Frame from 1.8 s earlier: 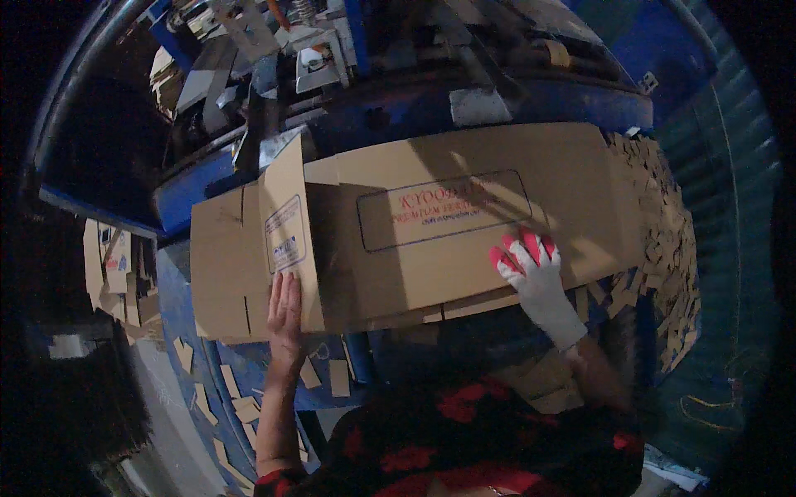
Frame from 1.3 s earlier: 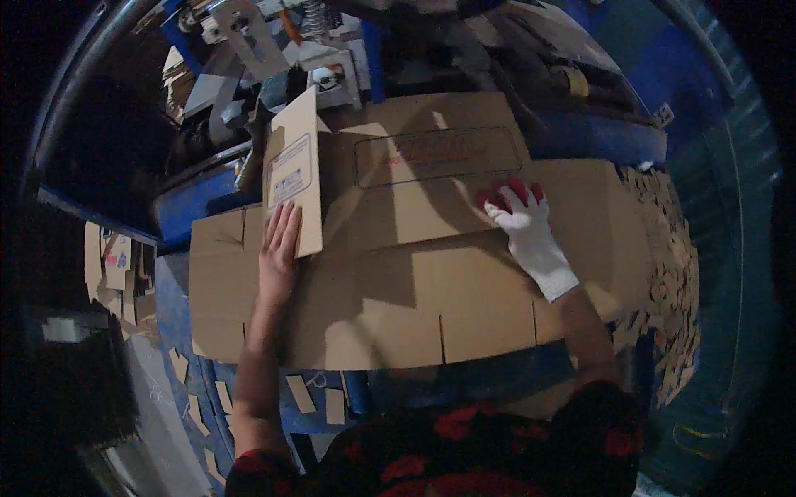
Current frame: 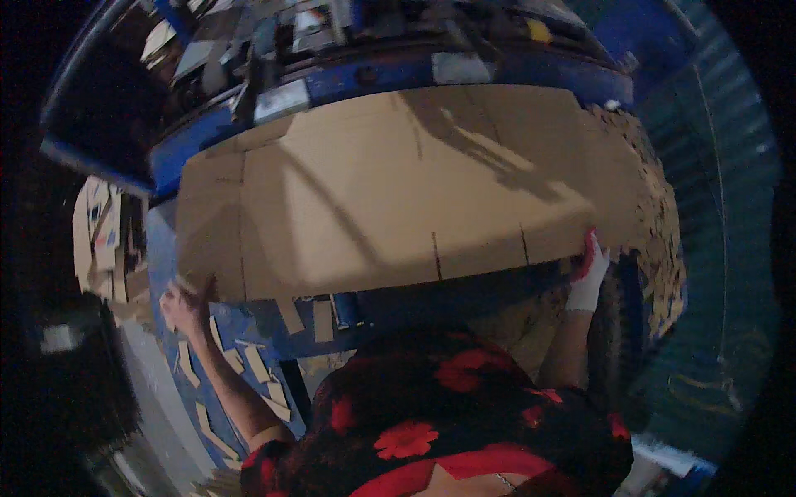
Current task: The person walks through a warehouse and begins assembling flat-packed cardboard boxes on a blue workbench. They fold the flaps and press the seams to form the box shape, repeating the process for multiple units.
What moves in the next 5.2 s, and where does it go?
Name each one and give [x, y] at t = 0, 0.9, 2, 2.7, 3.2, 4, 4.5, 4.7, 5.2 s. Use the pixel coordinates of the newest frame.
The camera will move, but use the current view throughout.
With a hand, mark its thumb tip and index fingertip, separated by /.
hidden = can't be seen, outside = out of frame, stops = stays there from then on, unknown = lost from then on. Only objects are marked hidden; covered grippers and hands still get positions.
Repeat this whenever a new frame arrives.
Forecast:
printed brown cardboard box blank: [404, 193] [398, 145] hidden hidden hidden hidden hidden hidden hidden
printed brown cardboard box blank: hidden [396, 226] [388, 174] [447, 199] [348, 205] [400, 200] [405, 189] [392, 146] [364, 69]
left hand: [206, 281]/[170, 281] [276, 218]/[275, 183] [209, 253]/[199, 241] [210, 270]/[192, 272] [204, 286]/[208, 286] [325, 281]/[346, 252] [311, 268]/[324, 240] [287, 219]/[295, 189] [282, 128]/[282, 101]
right hand: [595, 235]/[604, 234] [487, 195]/[463, 174] [507, 162]/[516, 137] [582, 238]/[609, 229] [507, 256]/[477, 239] [506, 254]/[487, 241] [502, 245]/[483, 229] [482, 192]/[459, 175] [453, 98]/[429, 85]

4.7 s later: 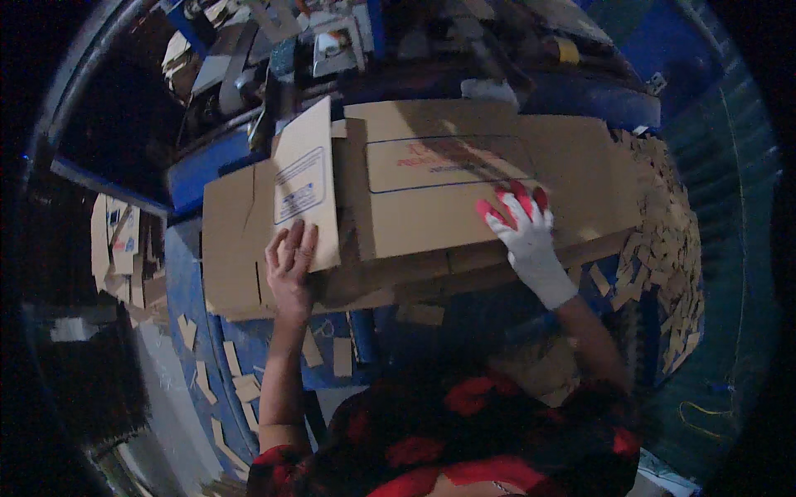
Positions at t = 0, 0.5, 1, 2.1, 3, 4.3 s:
printed brown cardboard box blank: [417, 180] [387, 93] hidden hidden hidden hidden
printed brown cardboard box blank: [404, 267] [404, 267] [366, 215] [386, 227] [400, 104] hidden
printed brown cardboard box blank: hidden hidden hidden [580, 194] [580, 194] [462, 246]
left hand: [308, 257]/[315, 228] [301, 156]/[300, 128] [247, 242]/[225, 233] [235, 287]/[221, 269] [309, 163]/[311, 136] [218, 305]/[190, 303]
right hand: [509, 232]/[486, 214] [480, 126]/[455, 111] [528, 146]/[530, 117] [521, 276]/[523, 250] [492, 148]/[461, 132] [613, 275]/[642, 276]

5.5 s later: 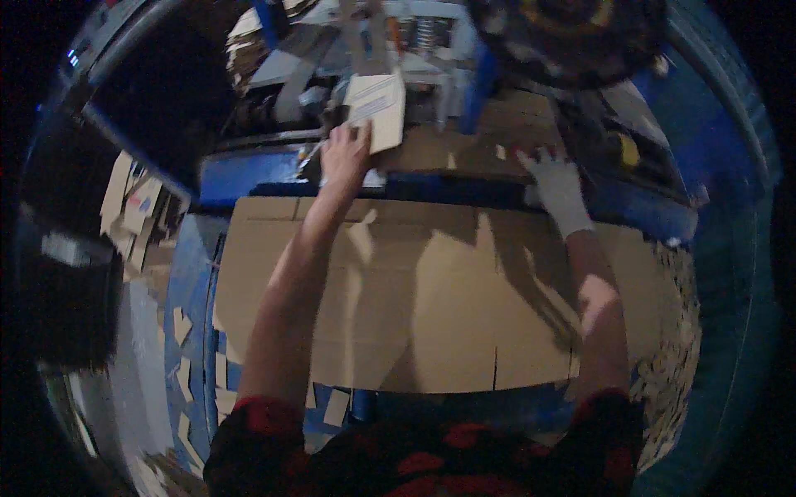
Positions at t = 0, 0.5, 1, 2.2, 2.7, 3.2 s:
printed brown cardboard box blank: [435, 296] [416, 300] [445, 330] [461, 240] [469, 135] hidden
left hand: [364, 150]/[369, 122] [265, 288]/[241, 272] [249, 343]/[221, 335] [336, 285]/[351, 259] [364, 153]/[373, 125] [245, 292]/[222, 279]
right hand: [547, 180]/[528, 155] [595, 281]/[612, 256] [621, 391]/[631, 389] [522, 323]/[516, 306] [530, 185]/[516, 162] [577, 328]/[606, 306]

